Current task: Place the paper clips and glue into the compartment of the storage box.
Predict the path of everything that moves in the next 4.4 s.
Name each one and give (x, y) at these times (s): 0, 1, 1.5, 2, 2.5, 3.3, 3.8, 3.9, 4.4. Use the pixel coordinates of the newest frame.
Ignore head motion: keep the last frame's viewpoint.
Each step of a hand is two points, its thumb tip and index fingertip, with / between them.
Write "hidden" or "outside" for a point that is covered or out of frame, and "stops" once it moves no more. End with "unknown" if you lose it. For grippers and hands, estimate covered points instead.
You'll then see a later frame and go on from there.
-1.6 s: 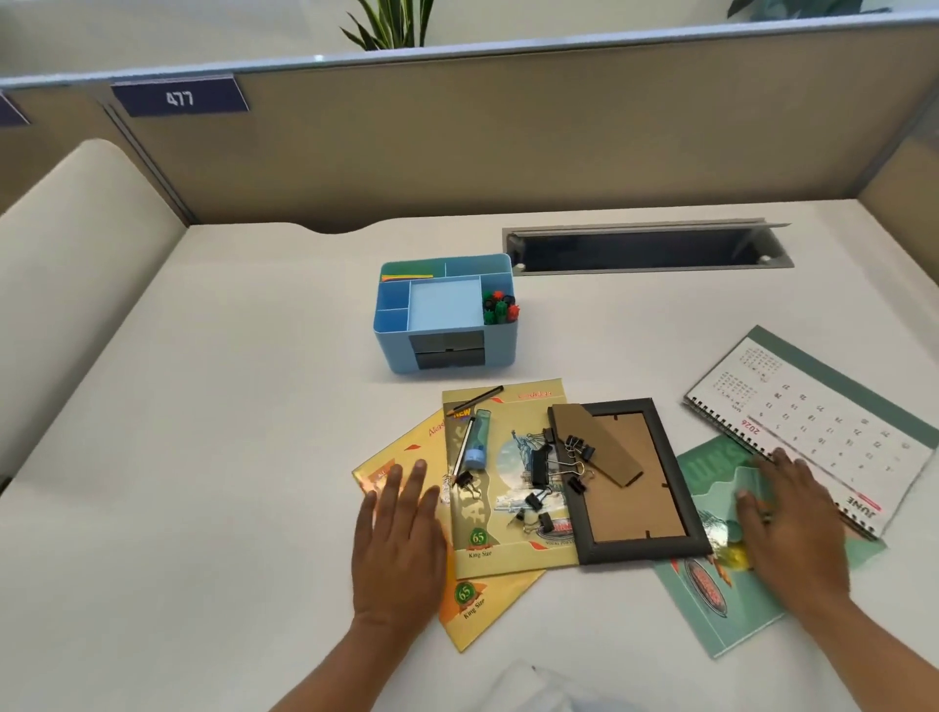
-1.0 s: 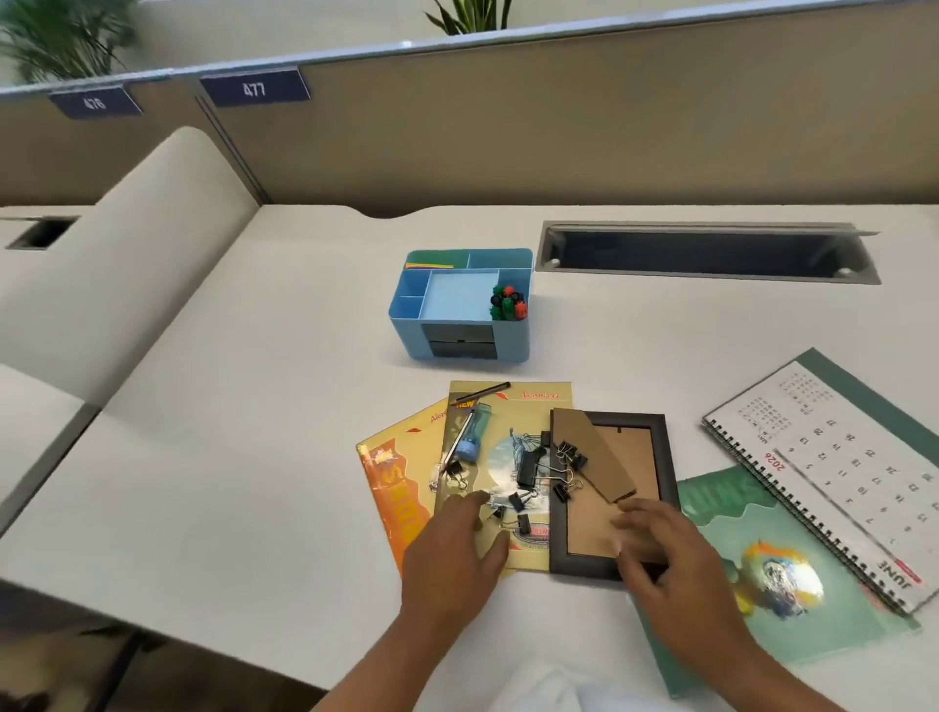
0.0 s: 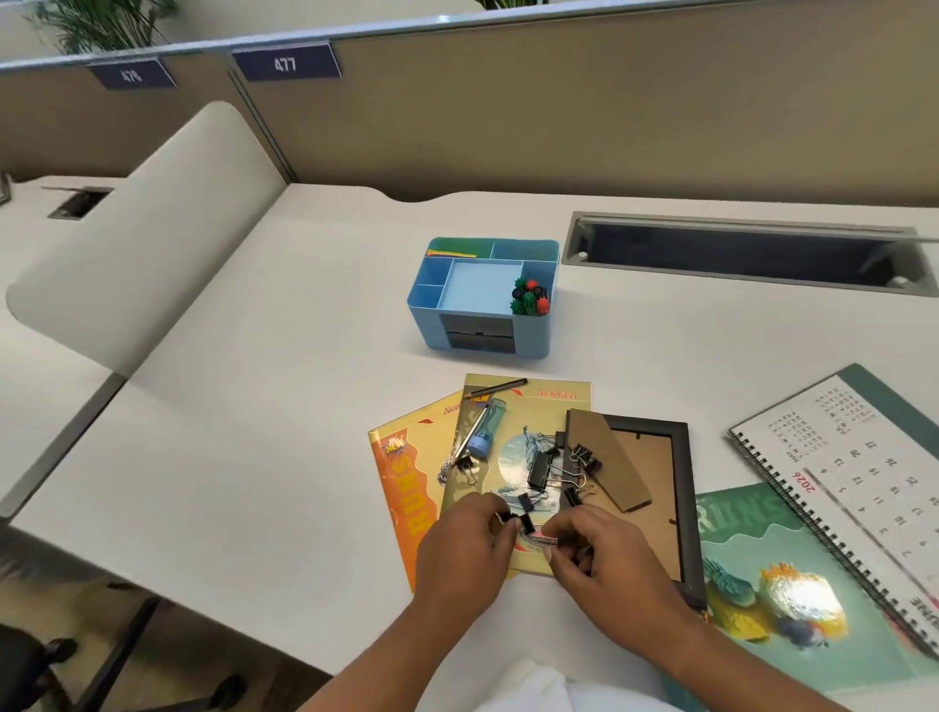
thin black pen-like stick: (499, 388) (499, 388) (499, 388) (495, 388) (475, 393) (476, 356) (415, 280) (420, 276) (421, 272)
thin silver metal stick: (469, 436) (469, 436) (476, 423) (475, 423) (475, 433) (415, 418) (377, 285) (384, 273) hidden
left hand: (516, 511)/(511, 503) (456, 449)/(459, 439) (462, 435)/(457, 435) (479, 432)/(468, 428) (475, 443)/(466, 441) (405, 418)/(412, 411) (367, 284)/(379, 273) (375, 268)/(386, 258) (416, 270)/(423, 261)
right hand: (550, 551)/(540, 540) (558, 570)/(550, 563) (548, 537)/(544, 533) (518, 380)/(497, 372) (494, 380)/(488, 388) (453, 351)/(452, 349) (430, 268)/(433, 261) (433, 264)/(437, 256) (425, 268)/(430, 261)

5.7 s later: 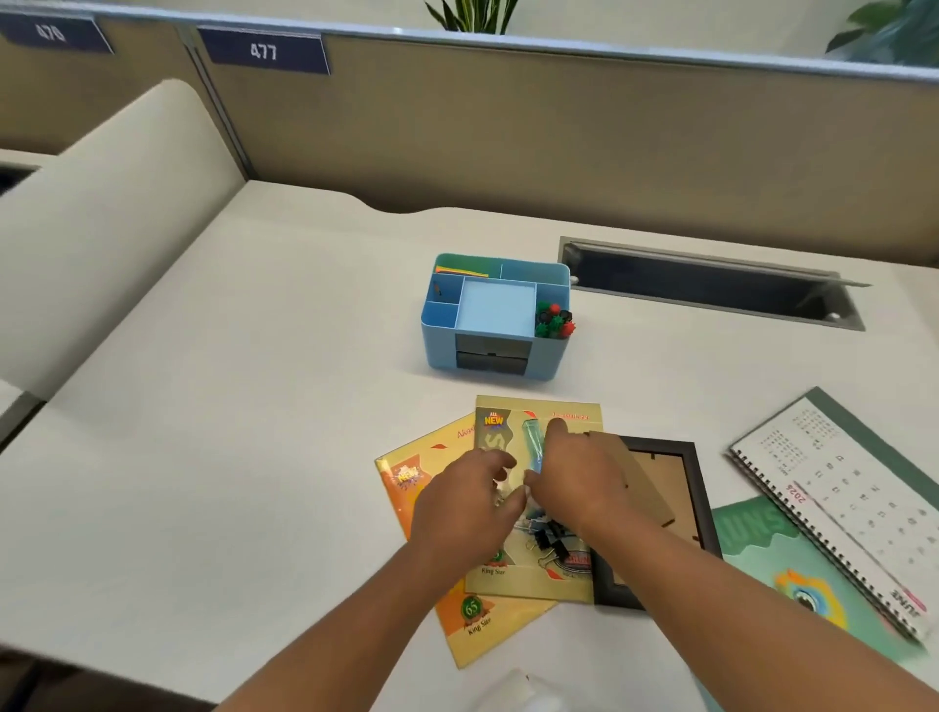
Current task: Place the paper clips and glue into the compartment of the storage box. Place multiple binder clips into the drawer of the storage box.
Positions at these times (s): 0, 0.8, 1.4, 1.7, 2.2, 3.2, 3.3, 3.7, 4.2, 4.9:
blue glue bottle: (536, 448) (482, 397) (437, 307) (426, 307) (444, 321) stops
translucent gray storage box drawer: (491, 363) (491, 363) (491, 363) (491, 363) (491, 363) (491, 363) (493, 363) (490, 367) (490, 383) (490, 383)
left hand: (528, 479)/(516, 450) (496, 399)/(503, 406) (443, 313)/(426, 302) (438, 313)/(428, 290) (434, 329)/(429, 288) (516, 412)/(502, 367) (517, 411)/(503, 367) (511, 417)/(500, 385) (493, 427)/(491, 405) (498, 472)/(475, 431)
right hand: (529, 467)/(551, 434) (496, 438)/(500, 406) (574, 470)/(611, 432) (578, 514)/(639, 471) (575, 512)/(639, 461) (578, 512)/(640, 459) (579, 512)/(641, 457) (577, 512)/(641, 459) (578, 512)/(643, 452) (594, 520)/(635, 492)

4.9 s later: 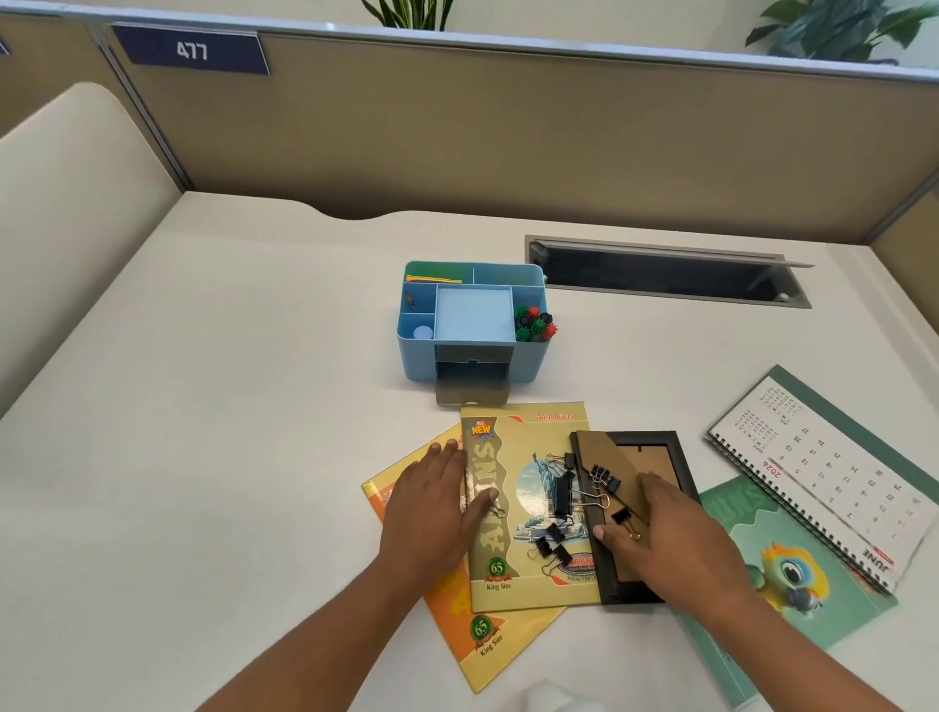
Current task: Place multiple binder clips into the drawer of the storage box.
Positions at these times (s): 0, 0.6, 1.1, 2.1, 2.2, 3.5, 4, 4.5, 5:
small black binder clip: (486, 504) (486, 504) (486, 504) (485, 530) (486, 529) (464, 379) (445, 387) stops
small black binder clip: (622, 515) (622, 515) (624, 552) (607, 511) (604, 508) (496, 379) (473, 384) stops
small black binder clip: (543, 548) (543, 548) (543, 548) (543, 548) (543, 548) (543, 548) (543, 548) (535, 556) (527, 564)
left hand: (495, 484)/(465, 442) (488, 547)/(449, 505) (467, 557)/(455, 502) (503, 525)/(498, 508) (502, 523)/(493, 509) (457, 374)/(454, 379) (459, 395)/(458, 391) (552, 559)/(543, 540) (538, 558)/(541, 545)
right hand: (595, 520)/(629, 487) (609, 541)/(642, 492) (618, 567)/(620, 545) (601, 517)/(602, 517) (595, 506)/(596, 508) (494, 373)/(503, 375) (527, 399)/(527, 400) (577, 515)/(574, 504) (568, 577)/(570, 568)

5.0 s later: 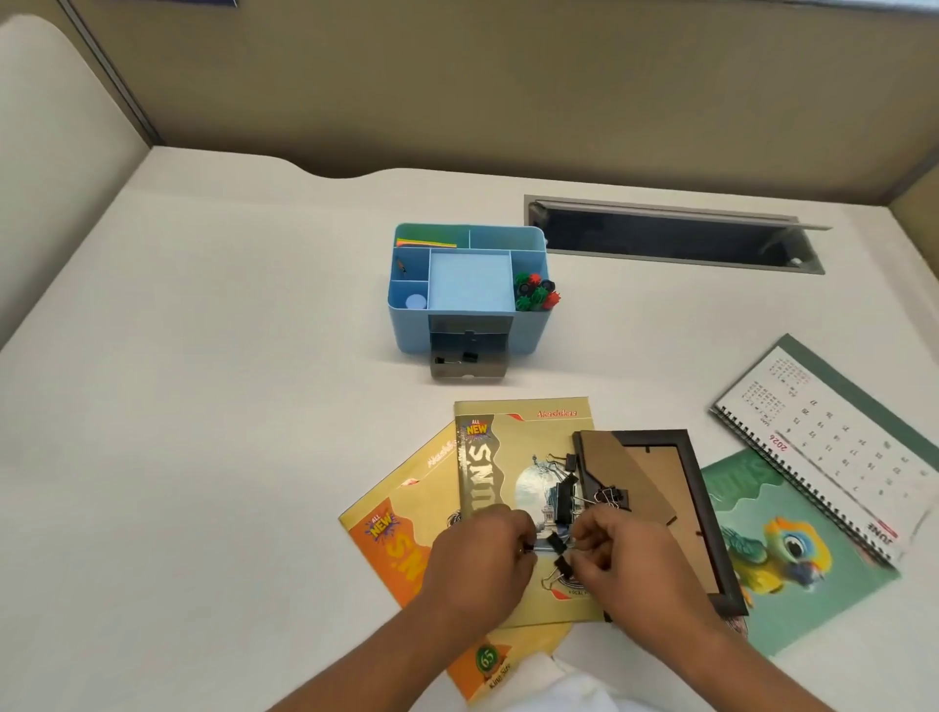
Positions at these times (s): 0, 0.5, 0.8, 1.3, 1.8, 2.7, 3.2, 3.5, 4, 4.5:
small black binder clip: (527, 546) (513, 536) (514, 536) (521, 528) (492, 488) (458, 358) (461, 348) (461, 348) hidden hidden
small black binder clip: (563, 567) (563, 565) (546, 561) (537, 557) (523, 479) (500, 356) (476, 350) (476, 350) hidden hidden
left hand: (537, 538)/(540, 524) (521, 532)/(532, 528) (524, 537)/(531, 532) (519, 524)/(525, 520) (488, 488)/(497, 485) (455, 356)/(448, 350) (452, 350)/(444, 343) (454, 370)/(447, 364) (533, 496)/(526, 483) (553, 534)/(550, 507)
right hand: (568, 556)/(570, 548) (554, 581)/(562, 567) (568, 577)/(558, 560) (531, 561)/(520, 535) (515, 562)/(520, 558) (508, 356)/(513, 348) (507, 347)/(513, 341) (524, 366)/(529, 360) (566, 458)/(567, 449) (590, 524)/(588, 514)

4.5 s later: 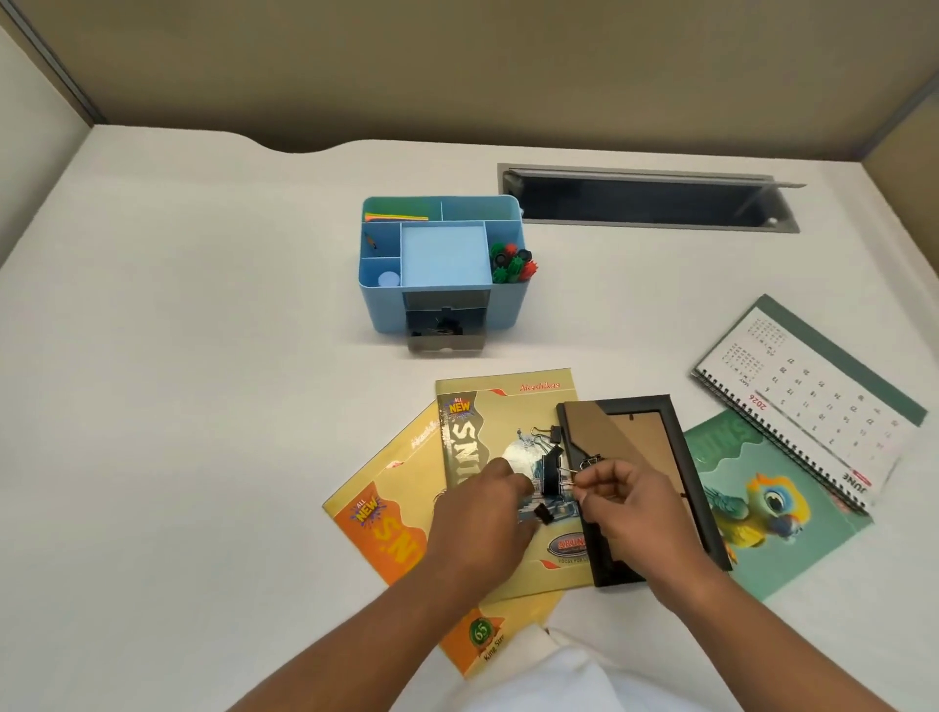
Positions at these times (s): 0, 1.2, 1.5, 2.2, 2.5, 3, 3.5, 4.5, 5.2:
small black binder clip: (543, 514) (560, 542) (556, 529) (556, 525) (572, 515) (538, 498) (498, 466) (502, 429) (512, 435)
small black binder clip: hidden (606, 472) (608, 472) (609, 467) (605, 471) (591, 437) (556, 431) (552, 433) (539, 420)
left hand: (542, 506)/(537, 480) (574, 539)/(563, 522) (573, 539)/(563, 527) (562, 528)/(555, 492) (578, 515)/(593, 493) (531, 491)/(542, 441) (487, 467)/(503, 432) (541, 448)/(503, 444) (530, 445)/(509, 448)
right hand: (577, 494)/(575, 484) (601, 491)/(592, 463) (604, 483)/(591, 466) (602, 472)/(590, 457) (596, 468)/(587, 464) (595, 429)/(588, 426) (561, 427)/(561, 423) (549, 422)/(553, 418) (546, 427)/(554, 427)

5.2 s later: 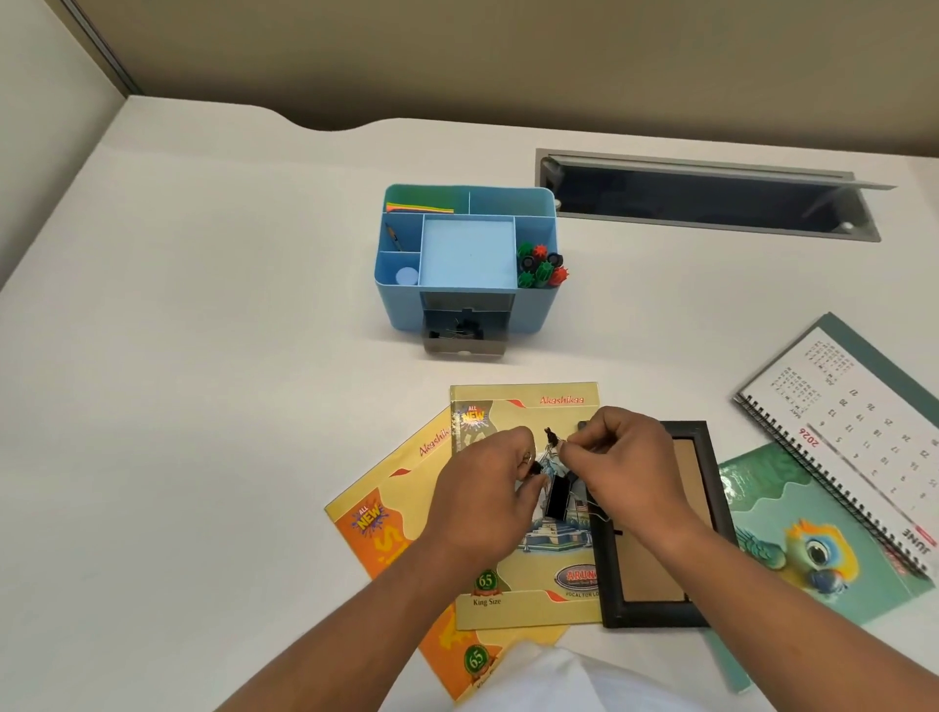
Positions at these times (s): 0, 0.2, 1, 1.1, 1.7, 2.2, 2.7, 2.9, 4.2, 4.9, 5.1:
small black binder clip: (525, 457) (517, 449) (494, 447) (494, 450) (476, 420) (462, 396) (437, 318) (451, 319) hidden hidden hidden
small black binder clip: (556, 442) (554, 441) (551, 452) (553, 454) (560, 447) (533, 411) (484, 326) (472, 325) hidden hidden hidden
small black binder clip: (534, 467) (528, 462) (525, 467) (526, 472) (506, 472) (506, 472) (506, 472) (506, 472) (494, 496) (498, 476) (489, 424)
large black binder clip: (558, 498) (558, 498) (558, 498) (558, 498) (558, 498) (558, 498) (558, 498) (558, 498) (558, 498) (528, 522) (529, 508)
left hand: (543, 469)/(520, 473) (536, 463)/(512, 465) (527, 482)/(493, 460) (526, 487)/(492, 464) (491, 422)/(485, 459) (479, 391)/(483, 390) (446, 317)/(427, 326) (446, 337)/(432, 338) (498, 499)/(503, 486) (509, 484)/(500, 470) (503, 429)/(491, 415)
right hand: (563, 450)/(572, 452) (558, 457)/(550, 426) (542, 475)/(540, 448) (543, 474)/(541, 448) (550, 463)/(550, 439) (529, 417)/(529, 403) (493, 328)/(495, 313) (500, 334)/(502, 320) (597, 501)/(591, 487) (561, 534)/(561, 527) (557, 541)/(571, 537)

